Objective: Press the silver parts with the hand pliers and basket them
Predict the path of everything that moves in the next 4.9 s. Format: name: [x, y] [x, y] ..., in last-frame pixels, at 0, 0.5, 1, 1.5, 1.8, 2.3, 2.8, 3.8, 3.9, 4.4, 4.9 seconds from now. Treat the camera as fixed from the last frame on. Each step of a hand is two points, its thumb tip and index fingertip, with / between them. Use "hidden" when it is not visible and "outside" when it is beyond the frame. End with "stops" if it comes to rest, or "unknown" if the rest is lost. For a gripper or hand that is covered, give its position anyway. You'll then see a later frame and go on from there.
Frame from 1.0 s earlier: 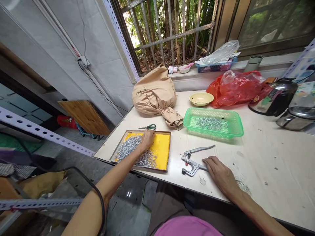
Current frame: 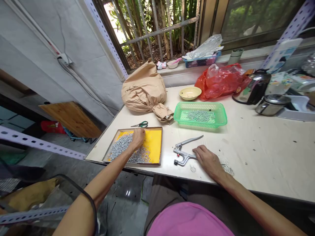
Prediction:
small silver part: hidden [178, 154] [179, 155] [179, 156] [179, 156] [178, 157] [179, 157] [179, 158] [179, 158] [180, 161] [179, 162]
left hand: [144, 134]/[147, 136] [179, 153]/[176, 157] [183, 155]/[177, 158] [182, 158]/[176, 160] [179, 156]/[175, 157] [177, 158]/[174, 159] [178, 158]/[176, 159] [181, 156]/[179, 160] [182, 157]/[179, 161] [181, 161]/[179, 163] [182, 162]/[180, 164]
right hand: [197, 151]/[194, 152] [195, 157]/[191, 153] [196, 156]/[191, 153] [196, 156]/[191, 153] [196, 156]/[191, 153] [197, 156]/[191, 153] [197, 156]/[191, 153] [198, 157]/[192, 153] [198, 157]/[192, 153] [197, 157]/[191, 153] [196, 162]/[191, 139]

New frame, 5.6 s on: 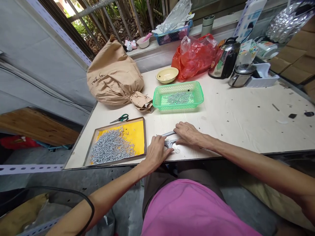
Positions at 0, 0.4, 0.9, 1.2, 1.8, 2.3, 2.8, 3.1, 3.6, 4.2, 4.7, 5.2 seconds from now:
silver hand pliers: [170, 140] [174, 137] [174, 135] [164, 145] [147, 148] [147, 148] [165, 145] [167, 144] [167, 145] [168, 147] stops
small silver part: hidden hidden hidden hidden hidden hidden [157, 145] [161, 148] [161, 152] [161, 154] [161, 155] hidden
left hand: [171, 148]/[168, 138] [175, 144]/[174, 134] [175, 140]/[173, 134] [184, 151]/[186, 142] [135, 149]/[137, 144] [128, 145]/[129, 148] [155, 145]/[156, 148] [161, 146]/[161, 151] [162, 151]/[161, 155] [161, 153]/[161, 157] [163, 154]/[161, 159] [169, 153]/[166, 146]
right hand: [176, 143]/[177, 135] [181, 143]/[178, 134] [179, 138]/[177, 133] [178, 128]/[178, 129] [165, 150]/[164, 152] [159, 104]/[158, 102] [177, 147]/[176, 147] [179, 143]/[179, 146] [177, 146]/[176, 142] [177, 151]/[174, 134] [177, 152]/[173, 133] [176, 149]/[173, 138]

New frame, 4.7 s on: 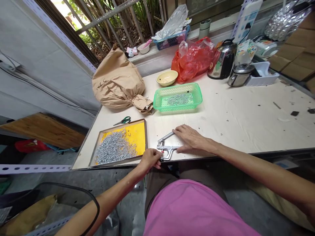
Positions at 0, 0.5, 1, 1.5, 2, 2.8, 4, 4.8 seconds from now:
silver hand pliers: [169, 147] [170, 145] [176, 139] [176, 137] [173, 143] [172, 147] [173, 144] [173, 143]
small silver part: hidden hidden hidden hidden hidden hidden [138, 138] [165, 149]
left hand: [164, 154]/[162, 158] [170, 153]/[167, 146] [177, 144]/[175, 137] [178, 142]/[176, 135] [194, 156]/[193, 144] [126, 144]/[130, 142] [138, 139]/[139, 138] [168, 148]/[164, 152]
right hand: [177, 152]/[173, 133] [177, 149]/[173, 138] [181, 142]/[180, 136] [182, 141]/[180, 133] [178, 127]/[178, 127] [172, 105]/[172, 104] [181, 144]/[182, 146] [182, 143]/[182, 146]

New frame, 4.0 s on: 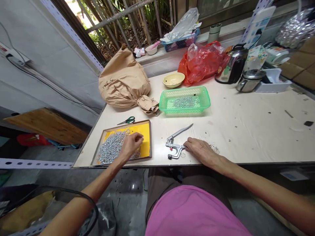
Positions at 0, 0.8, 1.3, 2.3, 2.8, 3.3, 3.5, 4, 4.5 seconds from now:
silver hand pliers: [179, 147] [179, 146] [178, 147] [184, 142] [183, 138] [177, 143] [174, 145] [174, 148] [174, 148]
small silver part: [143, 138] [171, 152] [172, 153] hidden hidden hidden hidden hidden hidden
left hand: [143, 139]/[144, 139] [174, 151]/[169, 155] [176, 152]/[170, 156] [185, 148]/[184, 137] [184, 142]/[183, 137] [199, 159]/[198, 147] [200, 166]/[198, 154] [129, 141]/[131, 140] [128, 137]/[129, 139]
right hand: [188, 147]/[188, 150] [189, 147]/[188, 149] [189, 152]/[182, 130] [191, 147]/[188, 138] [188, 141]/[187, 136] [184, 126]/[185, 128] [172, 146]/[173, 148] [164, 133]/[162, 133] [182, 138]/[179, 137]

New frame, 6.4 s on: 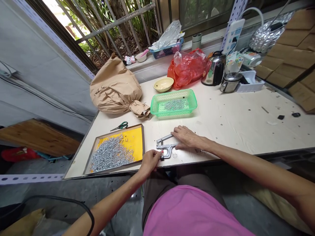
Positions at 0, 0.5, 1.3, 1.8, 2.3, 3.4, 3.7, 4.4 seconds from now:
silver hand pliers: [169, 146] [174, 142] [164, 145] [163, 151] hidden [156, 151] stops
small silver part: hidden hidden hidden hidden hidden [124, 143] [130, 150] [119, 158]
left hand: [162, 152]/[161, 158] [175, 149]/[173, 137] [181, 153]/[181, 144] [191, 164]/[187, 152] unknown
right hand: [176, 148]/[174, 137] [178, 149]/[176, 138] [176, 135]/[176, 134] [161, 152]/[163, 153] [150, 145]/[148, 147] [167, 142]/[165, 142] [134, 147]/[134, 145] [124, 149]/[123, 151]

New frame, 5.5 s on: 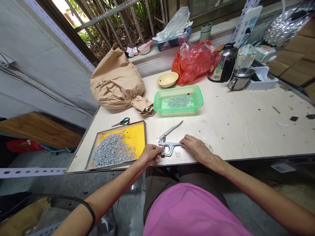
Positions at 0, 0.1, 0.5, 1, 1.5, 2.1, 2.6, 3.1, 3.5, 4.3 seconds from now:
silver hand pliers: [171, 145] [171, 145] [171, 146] [171, 146] [172, 145] [178, 140] [174, 136] [168, 145] stops
left hand: [166, 147]/[161, 154] [165, 148]/[161, 154] [166, 151]/[162, 156] [168, 153]/[162, 157] [170, 150]/[168, 143] [179, 142]/[177, 139] [179, 145]/[179, 136] [190, 157]/[189, 148] [141, 159]/[145, 156] [134, 147]/[136, 148]
right hand: [183, 144]/[182, 146] [183, 144]/[183, 147] [183, 145]/[183, 145] [180, 149]/[174, 130] [180, 147]/[179, 138] [181, 140]/[181, 138] [180, 141]/[179, 133] [166, 140]/[165, 140] [156, 147]/[157, 149] [174, 142]/[172, 140]

